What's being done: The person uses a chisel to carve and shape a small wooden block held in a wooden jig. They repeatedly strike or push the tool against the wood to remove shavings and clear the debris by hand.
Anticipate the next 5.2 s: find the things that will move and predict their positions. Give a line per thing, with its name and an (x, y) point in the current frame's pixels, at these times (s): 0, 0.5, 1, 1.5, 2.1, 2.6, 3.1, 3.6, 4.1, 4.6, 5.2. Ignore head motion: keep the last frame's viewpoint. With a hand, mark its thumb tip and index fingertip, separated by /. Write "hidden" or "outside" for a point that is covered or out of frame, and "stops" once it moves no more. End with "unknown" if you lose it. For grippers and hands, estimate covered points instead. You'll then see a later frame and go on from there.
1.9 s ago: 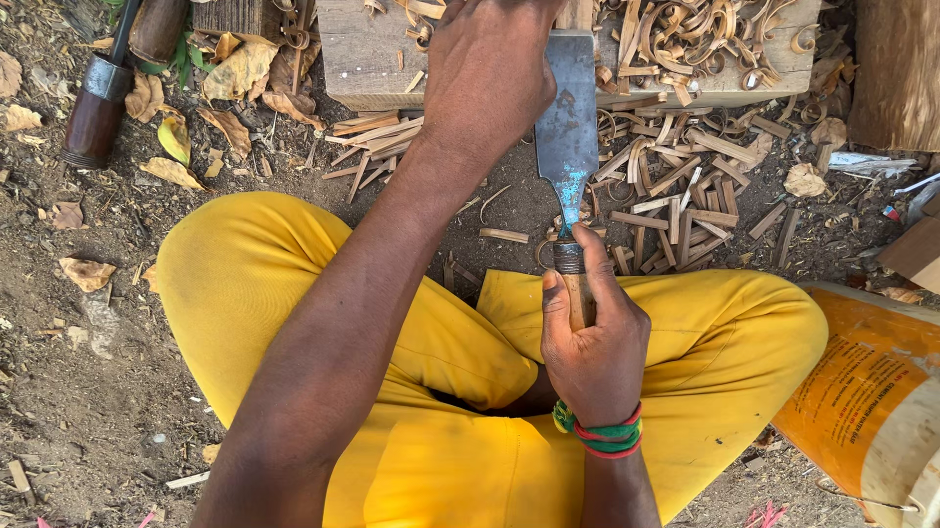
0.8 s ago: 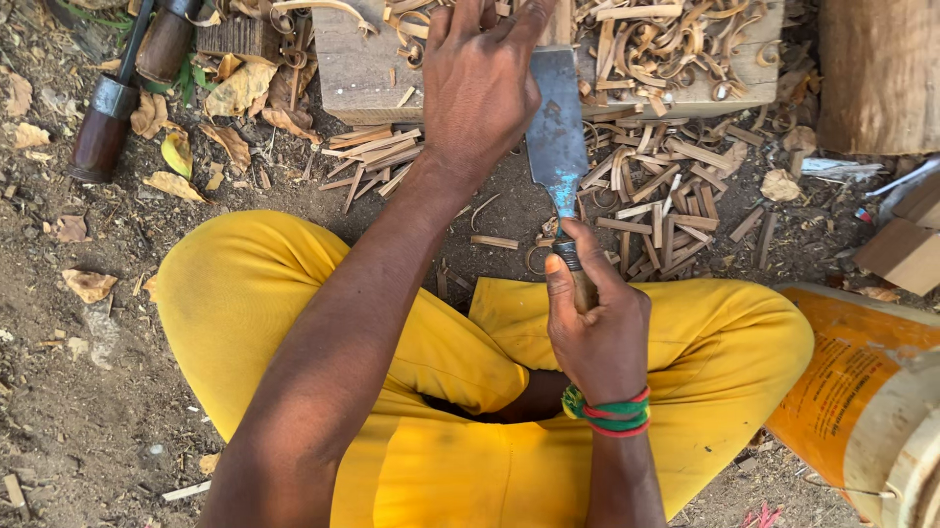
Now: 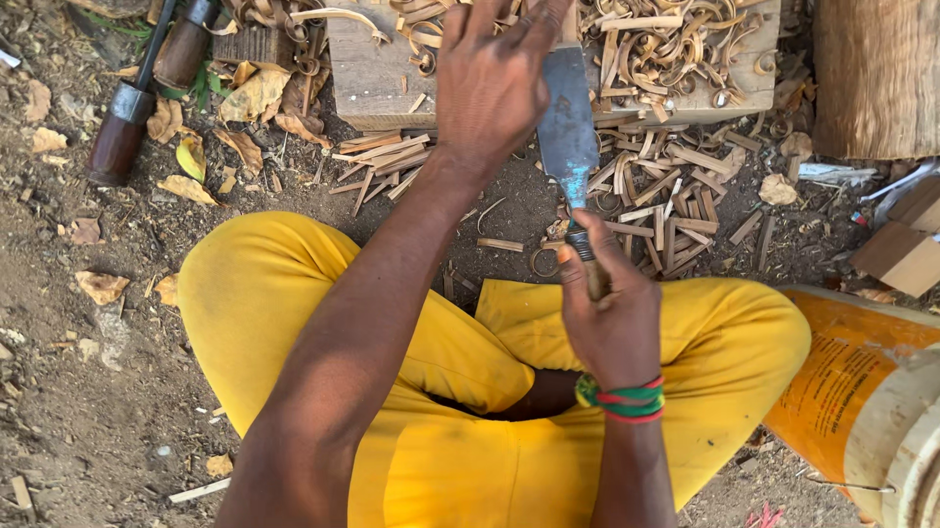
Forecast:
wide flat chisel with wooden handle: (576, 188) (563, 177) (547, 122) (607, 188) (569, 153) (569, 139) (547, 121) (630, 192) (636, 213) (588, 195) (567, 191)
left hand: (525, 30)/outside (614, 182)/(670, 157) (605, 105)/(671, 75) (497, 32)/outside outside outside outside (546, 76)/(555, 44) (533, 71)/(545, 49) (509, 44)/outside (511, 51)/(542, 7)
right hand: (565, 258)/(579, 218) (545, 255)/(559, 227) (532, 192)/(532, 166) (578, 272)/(616, 213) (560, 239)/(578, 184) (553, 224)/(573, 164) (534, 204)/(551, 149) (607, 263)/(626, 222) (616, 283)/(634, 244) (567, 270)/(596, 225) (554, 269)/(577, 228)

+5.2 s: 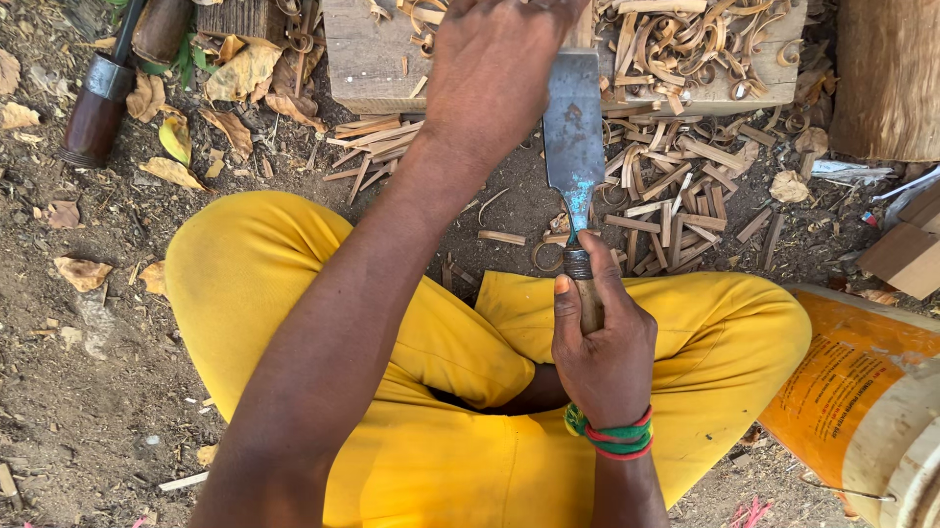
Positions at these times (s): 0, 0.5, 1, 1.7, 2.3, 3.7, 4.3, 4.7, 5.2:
wide flat chisel with wooden handle: (576, 195) (576, 190) (563, 178) (569, 108) (617, 183) (607, 164) (602, 215) (595, 216) (597, 202)
left hand: (520, 44)/outside (523, 46)/(561, 3) (559, 131)/(562, 105) (544, 115)/(590, 61) (516, 7)/outside (523, 50)/(550, 3) (542, 74)/(571, 30) (536, 47)/(579, 9) (537, 36)/(568, 13)
right hand: (559, 276)/(584, 234) (561, 270)/(582, 225) (553, 270)/(574, 221) (541, 205)/(569, 152) (587, 269)/(616, 224) (583, 240)/(597, 194) (585, 289)/(601, 249) (568, 292)/(597, 245) (573, 283)/(598, 238)

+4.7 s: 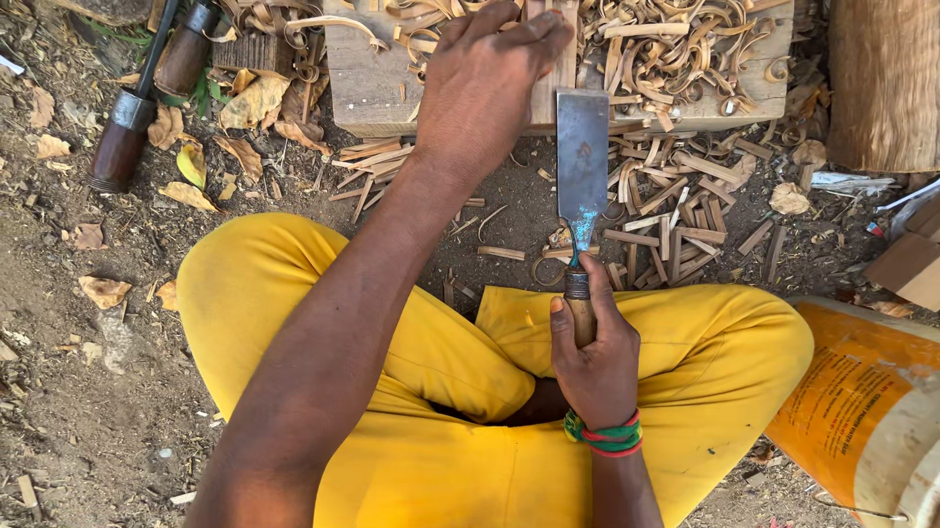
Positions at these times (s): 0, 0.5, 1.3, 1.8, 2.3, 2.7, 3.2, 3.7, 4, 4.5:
wide flat chisel with wooden handle: (582, 224) (582, 211) (554, 207) (554, 202) (558, 195) (552, 160) (602, 163) (613, 230) (593, 223) (574, 205)
left hand: (520, 65)/(558, 28) (520, 55)/(548, 32) (506, 64)/(545, 22) (506, 59)/(539, 18) (509, 76)/(539, 21) (553, 134)/(551, 74) (519, 37)/(536, 6) (540, 90)/(560, 55) (529, 79)/(557, 41) (510, 77)/outside
right hand: (557, 300)/(585, 253) (561, 290)/(584, 247) (538, 285)/(558, 237) (538, 282)/(559, 235) (545, 274)/(562, 222) (538, 246)/(557, 198) (574, 241)/(586, 198) (593, 306)/(615, 264) (575, 300)/(596, 258) (560, 282)/(581, 241)

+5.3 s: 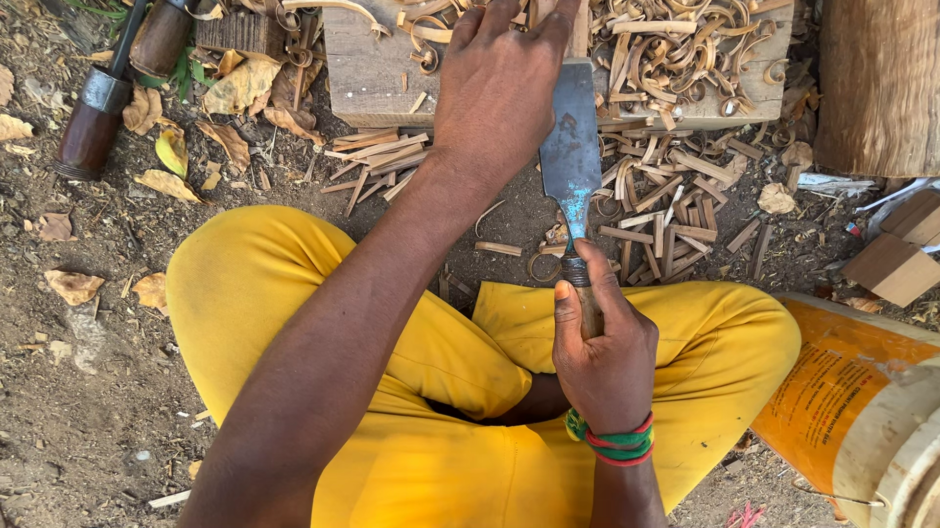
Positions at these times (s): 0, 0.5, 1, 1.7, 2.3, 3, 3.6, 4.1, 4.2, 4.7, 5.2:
wide flat chisel with wooden handle: (574, 207) (574, 209) (578, 205) (580, 202) (571, 139) (611, 211) (583, 207) (577, 205) (576, 204) (563, 186) (554, 140)
left hand: (519, 73)/outside (518, 76)/outside (521, 75)/outside (539, 78)/(571, 16) (573, 108)/(579, 70) (521, 55)/(558, 26) (525, 69)/(562, 34) (523, 79)/(561, 38) (522, 79)/(560, 36) (554, 155)/(556, 121) (530, 95)/(550, 62)
right hand: (559, 285)/(580, 242) (559, 285)/(579, 245) (568, 281)/(586, 243) (571, 273)/(585, 233) (558, 213)/(572, 174) (575, 291)/(610, 243) (571, 283)/(591, 243) (565, 280)/(584, 240) (566, 279)/(583, 239) (552, 265)/(571, 216) (541, 229)/(560, 179)

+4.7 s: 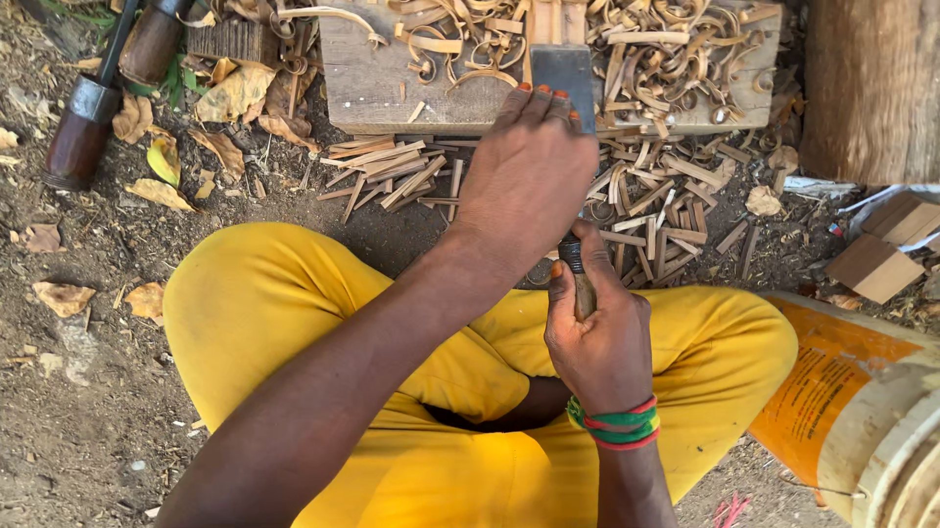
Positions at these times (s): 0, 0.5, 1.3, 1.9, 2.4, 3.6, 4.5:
wide flat chisel with wooden handle: (567, 191) (558, 145) (576, 217) (573, 211) (567, 212) (557, 186) (612, 227)
thin wooden strip: (558, 25) (560, 34) (562, 47) stops
left hand: (558, 160)/(559, 126) (534, 100)/(553, 69) (520, 79)/(554, 40) (518, 76)/(552, 26) (567, 172)/(571, 142) (574, 149)/(571, 147) (496, 40)/(521, 1)
right hand: (558, 269)/(576, 220) (547, 234)/(564, 184) (563, 290)/(581, 251) (563, 283)/(580, 245) (561, 285)/(575, 244) (553, 263)/(567, 215) (572, 300)/(605, 248)

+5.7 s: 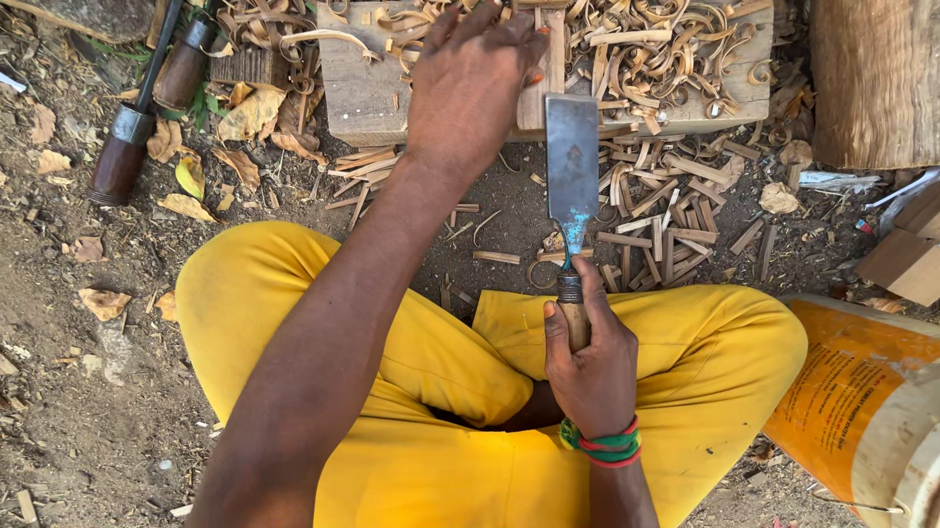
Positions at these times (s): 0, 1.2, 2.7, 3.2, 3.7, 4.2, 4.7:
wide flat chisel with wooden handle: (573, 229) (555, 190) (561, 244) (567, 238) (625, 260) (809, 342) (798, 307)
thin wooden strip: (539, 43) (535, 32) (533, 60) (453, 167) hidden hidden hidden
left hand: (522, 79)/(540, 46) (544, 162)/(546, 141) (533, 61)/(536, 31) (463, 153)/(462, 100) (401, 186)/(399, 157) (394, 153)/(400, 130) (572, 246)/(591, 227)
right hand: (550, 304)/(575, 256) (544, 271)/(561, 219) (545, 312)/(559, 272) (547, 311)/(561, 262) (594, 321)/(620, 267) (759, 389)/(791, 344) (768, 362)/(782, 312)

